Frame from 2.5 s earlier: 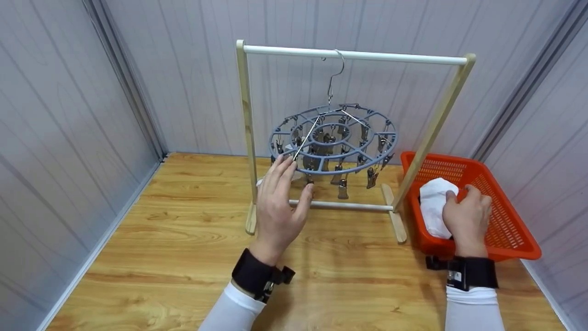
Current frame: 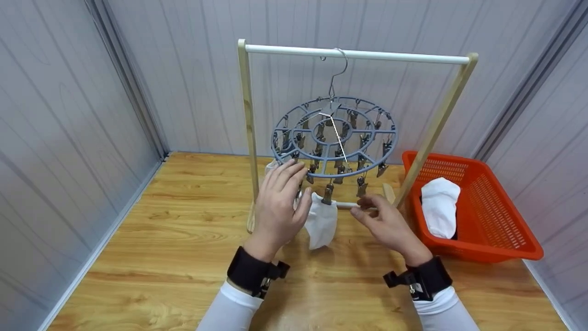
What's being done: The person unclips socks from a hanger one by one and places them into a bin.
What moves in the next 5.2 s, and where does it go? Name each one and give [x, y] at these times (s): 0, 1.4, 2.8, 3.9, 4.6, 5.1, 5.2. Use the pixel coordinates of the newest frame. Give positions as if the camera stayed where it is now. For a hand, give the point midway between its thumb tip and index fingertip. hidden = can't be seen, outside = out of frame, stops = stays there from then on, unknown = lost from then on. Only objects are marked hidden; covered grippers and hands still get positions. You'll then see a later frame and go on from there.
white sock: [321, 222] [338, 232] [336, 238] stops
left hand: [305, 176] [319, 183] [330, 191] [329, 196] stops
right hand: [352, 202] [331, 231] stops

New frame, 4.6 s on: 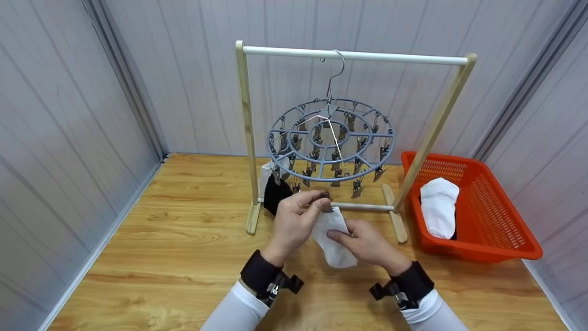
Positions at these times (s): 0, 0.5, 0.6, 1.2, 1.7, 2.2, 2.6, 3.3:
white sock: [334, 238] [335, 239] [336, 239] [347, 238] [358, 229] [365, 225] [368, 222] [414, 204]
left hand: [327, 196] [325, 195] [325, 195] [324, 194] [325, 193] [309, 182] [300, 170] [302, 174]
right hand: [324, 232] [325, 232] [326, 232] [339, 228] [353, 220] [363, 216] [365, 213] [414, 188]

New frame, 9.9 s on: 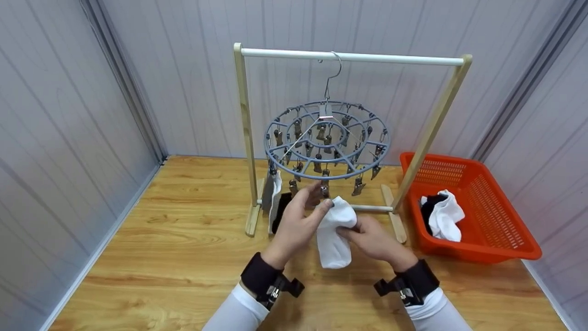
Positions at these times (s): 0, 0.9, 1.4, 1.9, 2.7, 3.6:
white sock: [334, 233] [328, 235] [332, 236] [341, 239] [363, 228] [383, 215]
left hand: [323, 189] [325, 193] [323, 193] [320, 192] [319, 189] [297, 172]
right hand: [332, 227] [326, 232] [330, 232] [338, 234] [362, 219] [383, 205]

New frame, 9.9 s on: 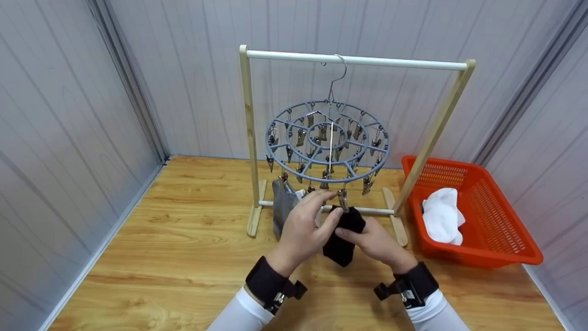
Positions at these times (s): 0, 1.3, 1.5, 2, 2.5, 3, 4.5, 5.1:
black sock: [343, 236] [335, 241] [336, 241] [335, 241] [336, 241] [338, 242] [354, 235] [366, 228]
left hand: [335, 199] [330, 195] [330, 196] [329, 197] [328, 197] [328, 197] [324, 193] [309, 185]
right hand: [331, 225] [328, 238] [328, 237] [329, 237] [329, 237] [331, 237] [348, 231] [361, 225]

